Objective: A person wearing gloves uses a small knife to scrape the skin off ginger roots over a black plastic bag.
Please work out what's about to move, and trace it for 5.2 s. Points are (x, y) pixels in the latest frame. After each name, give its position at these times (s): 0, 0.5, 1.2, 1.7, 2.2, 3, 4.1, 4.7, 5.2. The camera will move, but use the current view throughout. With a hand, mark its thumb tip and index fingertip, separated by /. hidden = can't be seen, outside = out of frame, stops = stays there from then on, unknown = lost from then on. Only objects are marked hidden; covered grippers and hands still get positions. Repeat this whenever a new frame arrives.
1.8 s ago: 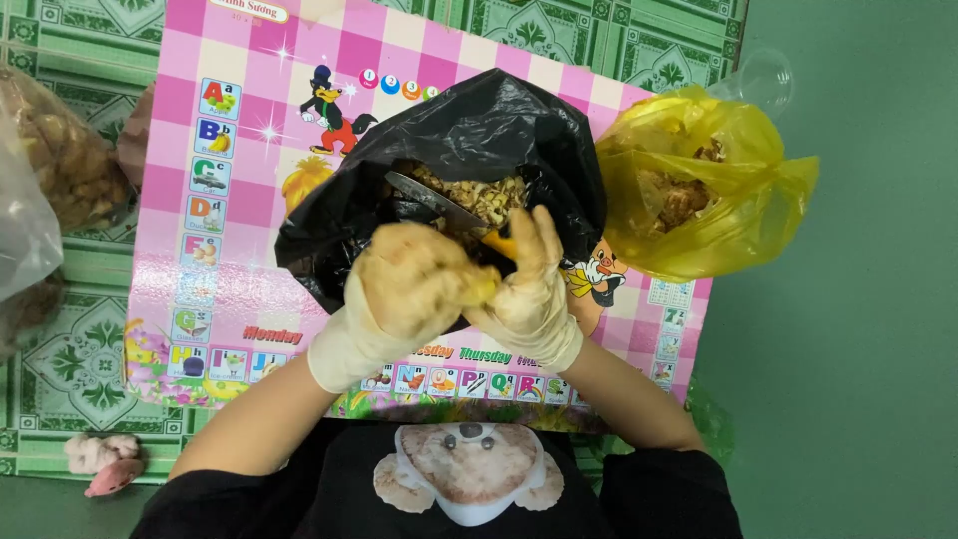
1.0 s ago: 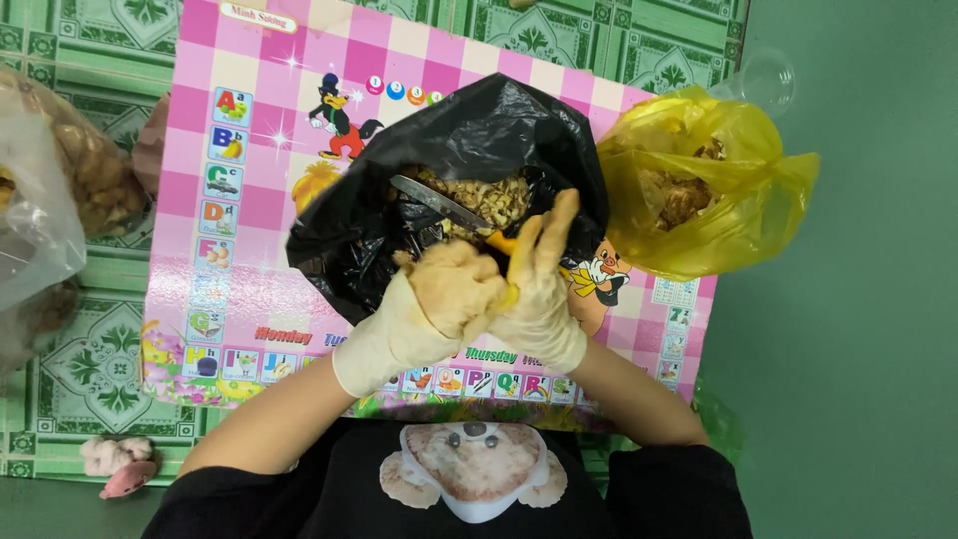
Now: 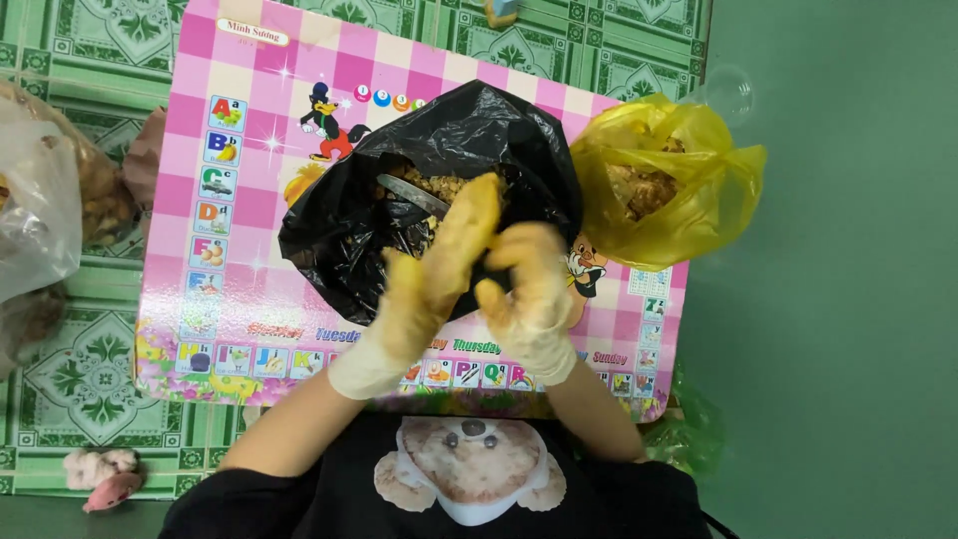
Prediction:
left hand: (461, 303)/(512, 226) (437, 241)/(515, 206) (446, 252)/(499, 195) (467, 228)/(480, 193) (440, 240)/(510, 278) (408, 222)/(497, 227) (481, 312)/(472, 204) (408, 305)/(456, 192) (415, 309)/(362, 168)
right hand: (477, 290)/(489, 264) (479, 272)/(472, 294) (517, 263)/(506, 279) (492, 261)/(489, 244) (494, 271)/(502, 246) (529, 235)/(514, 225) (470, 264)/(469, 264) (462, 274)/(459, 279) (424, 328)/(437, 326)

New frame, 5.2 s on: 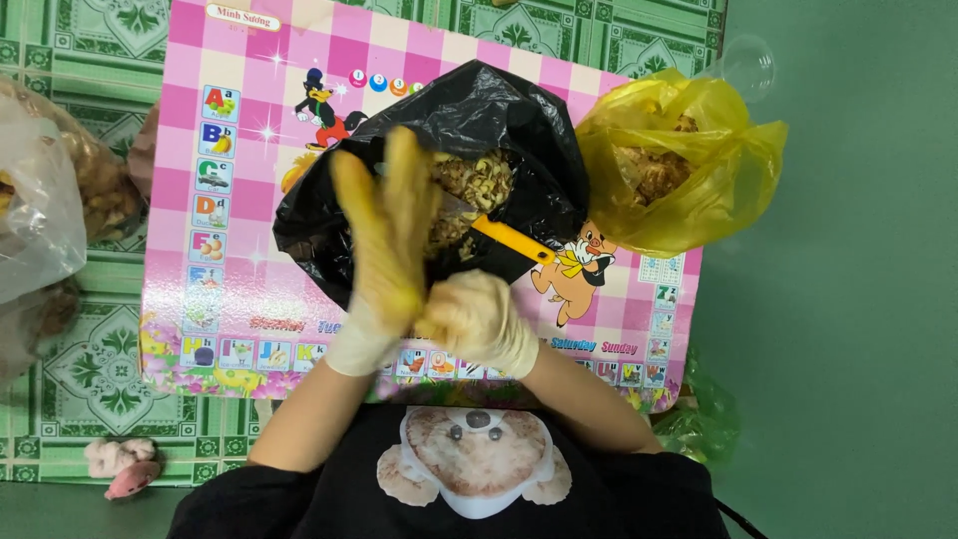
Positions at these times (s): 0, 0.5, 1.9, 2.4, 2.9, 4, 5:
left hand: (402, 311)/(345, 162) (447, 233)/(359, 162) (442, 252)/(399, 169) (459, 261)/(469, 181) (385, 239)/(440, 166) (451, 301)/(444, 255) (453, 292)/(457, 253)
right hand: (423, 325)/(436, 322) (463, 304)/(447, 292) (457, 319)/(445, 316) (457, 284)/(458, 299) (446, 297)/(449, 283) (449, 295)/(451, 212) (485, 260)/(477, 217)

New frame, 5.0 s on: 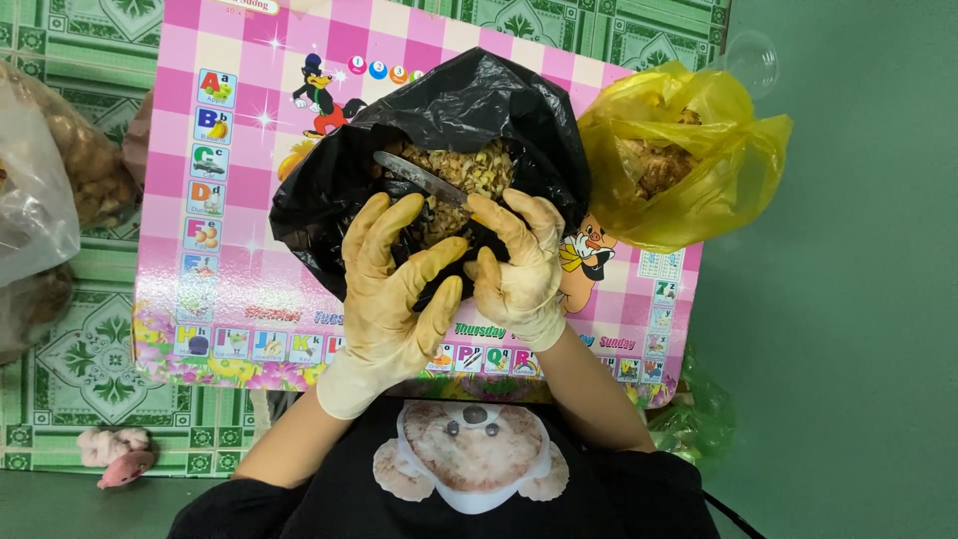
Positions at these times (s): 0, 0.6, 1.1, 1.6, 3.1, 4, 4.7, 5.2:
small knife with orange handle: (461, 199) (461, 199) (461, 199) (461, 199) (536, 232) (531, 223) (528, 237) (534, 235)
black plastic bag with peelings: (433, 172) (433, 172) (433, 172) (433, 172) (429, 173) (431, 170) (448, 187) (441, 177)
left hand: (454, 282)/(458, 243) (439, 272)/(429, 209) (497, 284)/(485, 276) (502, 342)/(491, 333) (343, 195)/(347, 165) (448, 266)/(439, 264) (474, 309)/(476, 295) (461, 276)/(450, 283)
right hand: (486, 251)/(479, 207) (498, 295)/(521, 194) (611, 236)/(555, 165) (613, 265)/(557, 191) (571, 270)/(565, 212) (548, 263)/(543, 222) (552, 266)/(543, 229) (529, 298)/(539, 229)

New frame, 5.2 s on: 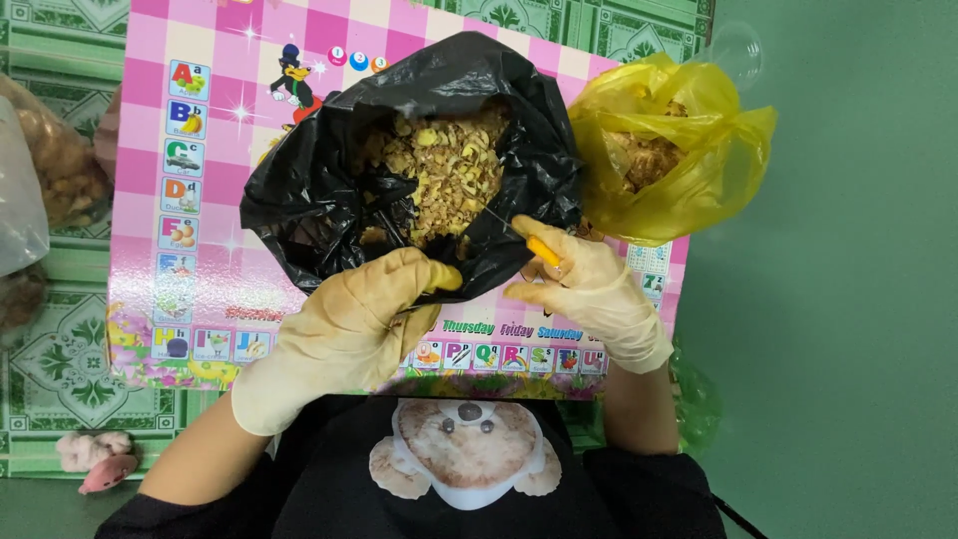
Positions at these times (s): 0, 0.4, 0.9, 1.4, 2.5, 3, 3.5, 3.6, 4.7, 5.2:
small knife with orange handle: (516, 232) (535, 264) (528, 245) (516, 259) (584, 163) (584, 218) (584, 260) (578, 210) (462, 83) (434, 95)
black plastic bag with peelings: (419, 174) (419, 190) (436, 193) (444, 200) (453, 106) (469, 71) (438, 192) (435, 191) (395, 169) (395, 178)
left hand: (440, 276)/(430, 283) (448, 333)/(430, 277) (464, 370)/(452, 312) (454, 371)/(463, 363) (410, 155)/(375, 172) (448, 145)/(394, 141) (456, 363)/(460, 299) (465, 330)/(472, 288) (308, 194)/(368, 161) (307, 104)/(310, 133)
right hand: (513, 296)/(521, 226) (571, 276)/(551, 250) (537, 290)/(541, 232) (549, 306)/(533, 252) (592, 168)/(590, 160) unknown

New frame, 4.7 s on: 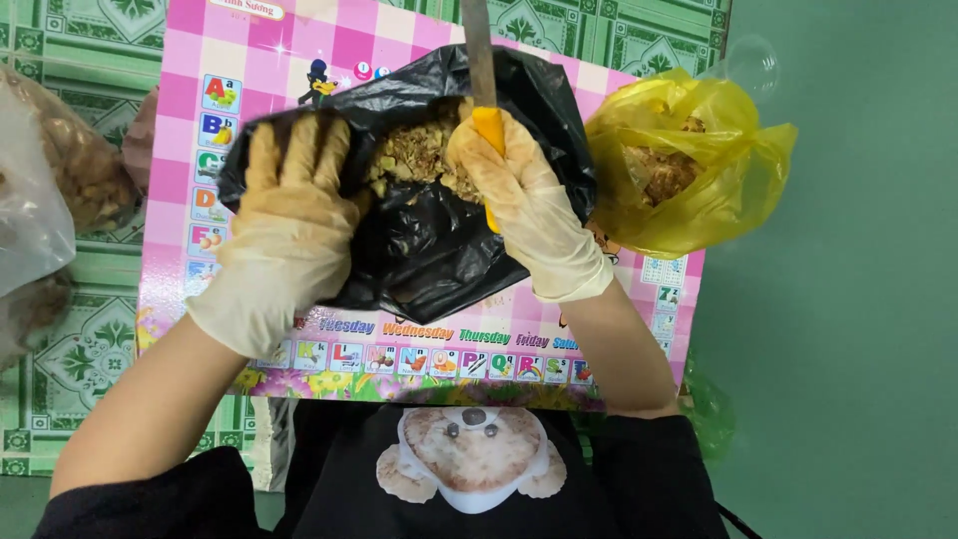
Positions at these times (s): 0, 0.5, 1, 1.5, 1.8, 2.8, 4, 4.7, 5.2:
small knife with orange handle: (485, 102) (457, 112) (441, 95) (515, 117) (495, 221) (482, 220) (460, 221) (471, 218) (471, 212)
black plastic bag with peelings: (416, 183) (414, 190) (388, 168) (432, 190) (437, 180) stops
left hand: (330, 205)/(388, 174) (331, 119)/(333, 146) (313, 146)/(324, 141) (453, 232)/(469, 197) (452, 237)/(462, 185) (428, 197)/(426, 196) (458, 244)/(445, 230) (455, 233)/(445, 216) (456, 235)/(448, 220)
right hand: (469, 147)/(462, 123) (451, 156)/(448, 142) (445, 145)/(438, 105) (505, 161)/(506, 148) (495, 254)/(495, 206) (499, 241)/(503, 242) (481, 236)/(491, 245) (483, 243)/(486, 230) (484, 237)/(486, 220)

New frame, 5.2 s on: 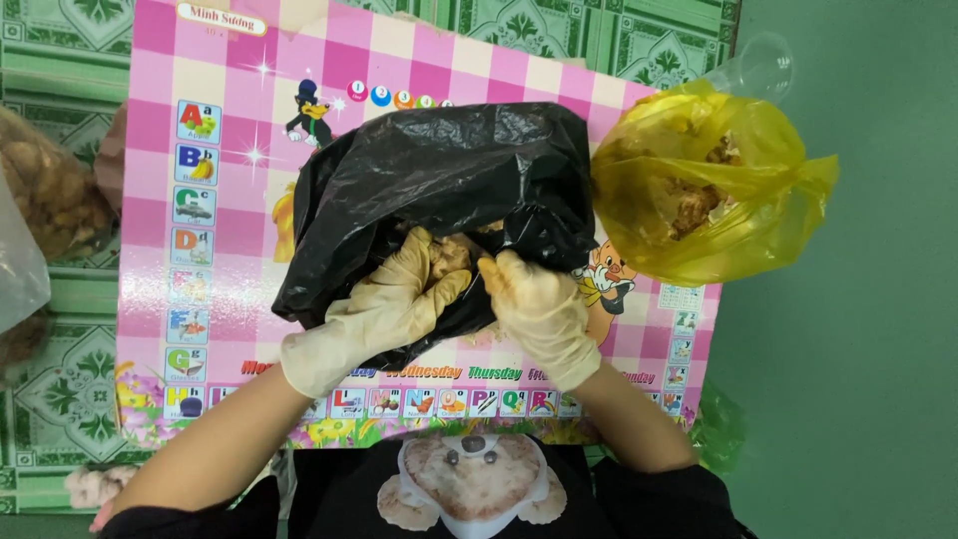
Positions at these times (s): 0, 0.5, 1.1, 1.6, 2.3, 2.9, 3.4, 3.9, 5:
small knife with orange handle: (481, 252) (483, 251) (484, 257) (483, 254) (482, 257) (485, 256) (483, 262) (466, 265) (469, 277)
left hand: (465, 276)/(456, 259) (463, 279)/(452, 265) (463, 278)/(450, 266) (463, 277)/(453, 268) (462, 277)/(450, 265) (454, 277)/(451, 260) (458, 273)/(442, 278) (463, 274)/(443, 293) (453, 255)/(431, 246)
right hand: (496, 279)/(498, 260) (497, 277)/(495, 257) (494, 279)/(493, 267) (496, 269)/(498, 266) (499, 284)/(494, 277) (495, 273)/(501, 287) (486, 282)/(501, 290) (494, 277)/(497, 291) (481, 294)/(495, 286)

